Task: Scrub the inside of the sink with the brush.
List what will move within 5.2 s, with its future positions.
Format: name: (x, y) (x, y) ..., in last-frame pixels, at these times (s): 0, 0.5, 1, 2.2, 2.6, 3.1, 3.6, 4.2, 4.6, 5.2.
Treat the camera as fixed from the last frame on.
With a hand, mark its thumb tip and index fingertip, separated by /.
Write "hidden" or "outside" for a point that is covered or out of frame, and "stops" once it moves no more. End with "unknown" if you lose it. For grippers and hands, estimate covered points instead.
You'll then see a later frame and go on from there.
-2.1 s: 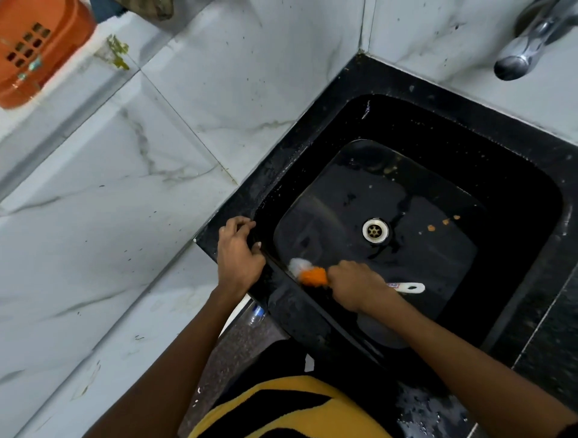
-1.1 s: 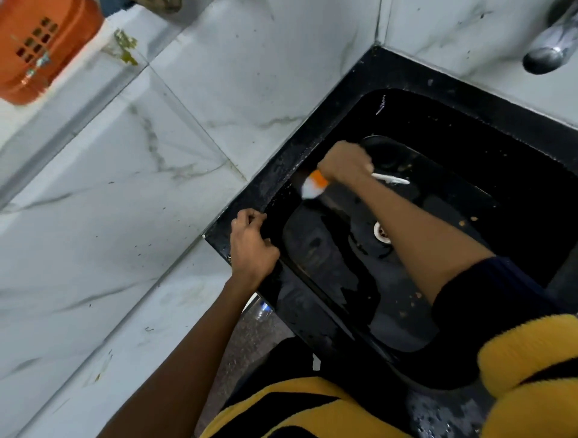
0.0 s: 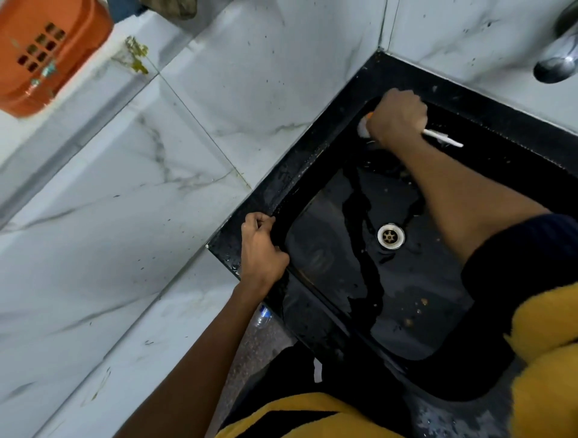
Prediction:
orange and white bottle brush: (402, 129) (402, 128) (444, 109) (408, 131) (415, 122) (436, 149) (469, 160) (502, 138) (553, 155) (574, 207)
left hand: (275, 253)/(272, 221) (285, 247)/(283, 214) (300, 224)/(301, 197) (302, 194)/(313, 167) (311, 189)/(321, 161) (317, 200)/(319, 170) (324, 204)/(321, 171) (382, 321)/(390, 300) (381, 315)/(388, 295) (382, 314)/(384, 290)
right hand: (382, 123)/(389, 114) (380, 125)/(386, 117) (434, 96)/(443, 92) (386, 122)/(388, 117) (396, 117)/(395, 116) (432, 134)/(439, 135) (466, 154)/(469, 150) (488, 126)/(489, 126) (539, 153)/(545, 152) (537, 203)/(543, 200)

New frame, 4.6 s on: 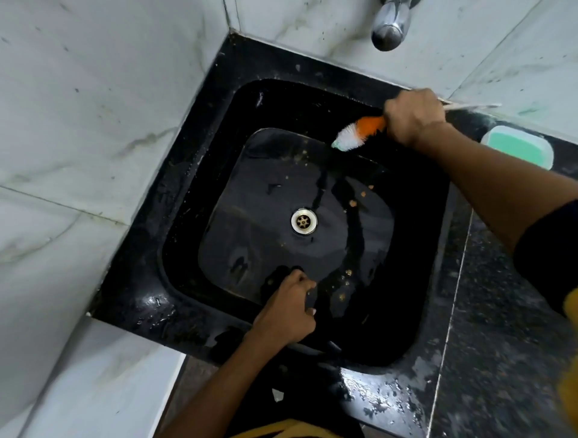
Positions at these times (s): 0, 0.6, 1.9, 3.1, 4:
orange and white bottle brush: (408, 117) (433, 158) (315, 299) (312, 293) (298, 172)
left hand: (314, 308)/(315, 285) (314, 306)/(311, 280) (258, 263)/(266, 248) (220, 257)/(221, 247) (216, 255)/(206, 249)
right hand: (398, 116)/(402, 114) (408, 162)/(411, 157) (277, 317)/(281, 318) (290, 315)/(285, 311) (286, 171)/(295, 168)

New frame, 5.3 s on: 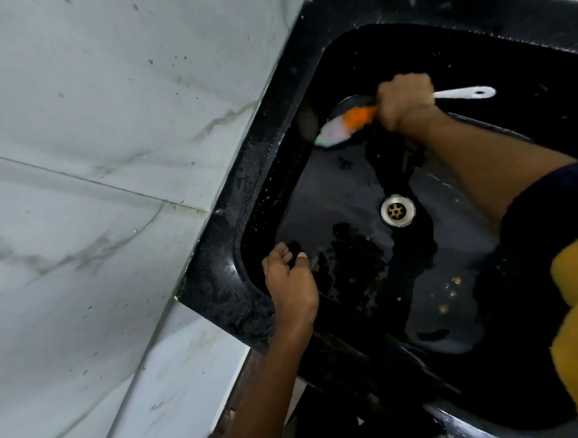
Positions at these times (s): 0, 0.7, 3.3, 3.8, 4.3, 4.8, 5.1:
orange and white bottle brush: (399, 106) (466, 142) hidden hidden (497, 284) outside (522, 217)
left hand: (298, 253)/(284, 241) (342, 268)/(309, 230) (373, 294)/(359, 236) (374, 293)/(356, 236) (372, 289)/(349, 235) (376, 292)/(357, 236) (375, 291)/(355, 234)
right hand: (384, 104)/(390, 101) (468, 138)/(476, 138) unknown

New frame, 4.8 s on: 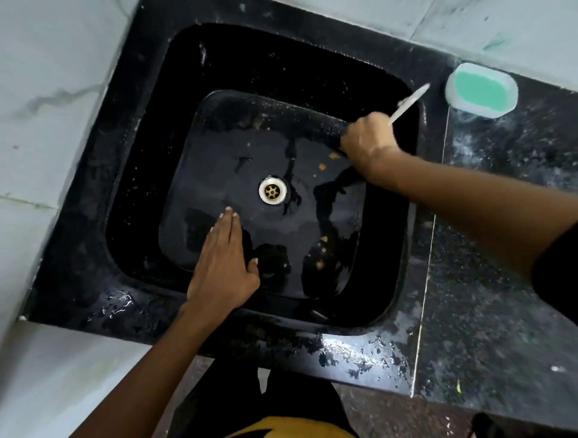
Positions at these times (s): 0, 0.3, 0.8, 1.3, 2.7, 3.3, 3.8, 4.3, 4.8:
orange and white bottle brush: (384, 125) (345, 176) (288, 253) (297, 219) (258, 205) (251, 209) (264, 168) (260, 146) (326, 154)
left hand: (256, 258)/(231, 211) (255, 256)/(229, 210) (240, 249)/(215, 211) (233, 248)/(208, 211) (227, 244)/(189, 214) (203, 237)/(141, 227) (211, 237)/(161, 221) (212, 240)/(163, 226) (222, 245)/(190, 221)

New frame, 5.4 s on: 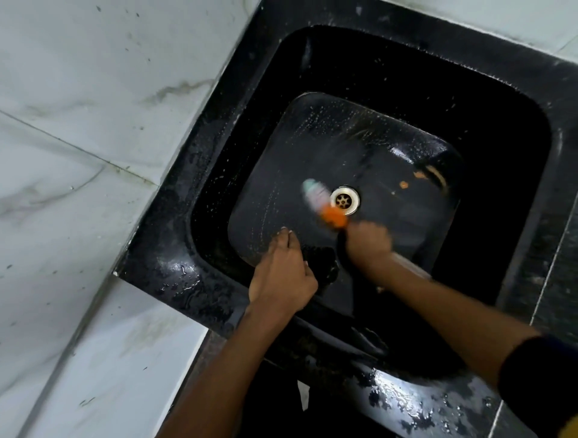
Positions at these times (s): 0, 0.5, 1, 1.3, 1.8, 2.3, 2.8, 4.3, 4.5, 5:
orange and white bottle brush: (359, 235) (389, 233) (401, 218) (358, 215) (421, 223) (425, 222) (408, 229) (440, 224) (390, 247) (399, 283)
left hand: (304, 259)/(290, 226) (309, 262)/(297, 225) (308, 263)/(297, 226) (309, 262)/(297, 225) (311, 261)/(298, 224) (312, 261)/(300, 224) (313, 262)/(302, 225) stops
right hand: (355, 234)/(354, 238) (387, 235)/(393, 235) (400, 218)/(406, 219) (357, 215)/(358, 215) (420, 218)/(422, 222) (417, 219)/(417, 221) (409, 228)/(412, 230) (436, 225)/(442, 223) (394, 246)/(390, 244) (399, 287)/(399, 285)

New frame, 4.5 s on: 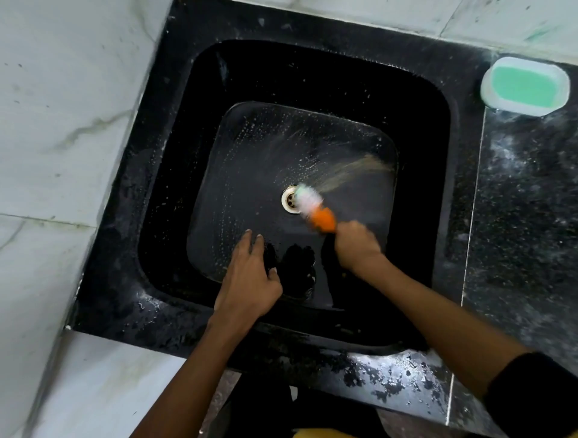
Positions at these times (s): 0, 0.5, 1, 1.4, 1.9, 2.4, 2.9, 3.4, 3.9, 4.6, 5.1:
orange and white bottle brush: (343, 235) (357, 266) (381, 173) (367, 189) (369, 187) (359, 229) (331, 234) (335, 242) (364, 237) (378, 201) (341, 243)
left hand: (273, 266)/(256, 232) (274, 269)/(256, 235) (271, 268)/(254, 234) (271, 268)/(254, 234) (271, 268)/(254, 236) (261, 269)/(243, 241) (255, 273)/(236, 249) (258, 270)/(236, 241) (259, 270)/(241, 242) stops
right hand: (345, 233)/(343, 231) (357, 270)/(358, 267) (365, 186)/(366, 179) (353, 198)/(359, 189) (359, 194)/(365, 185) (347, 226)/(350, 223) (322, 232)/(325, 231) (324, 241)/(327, 239) (362, 230)/(362, 234) (374, 199)/(380, 199) (336, 236)/(338, 241)

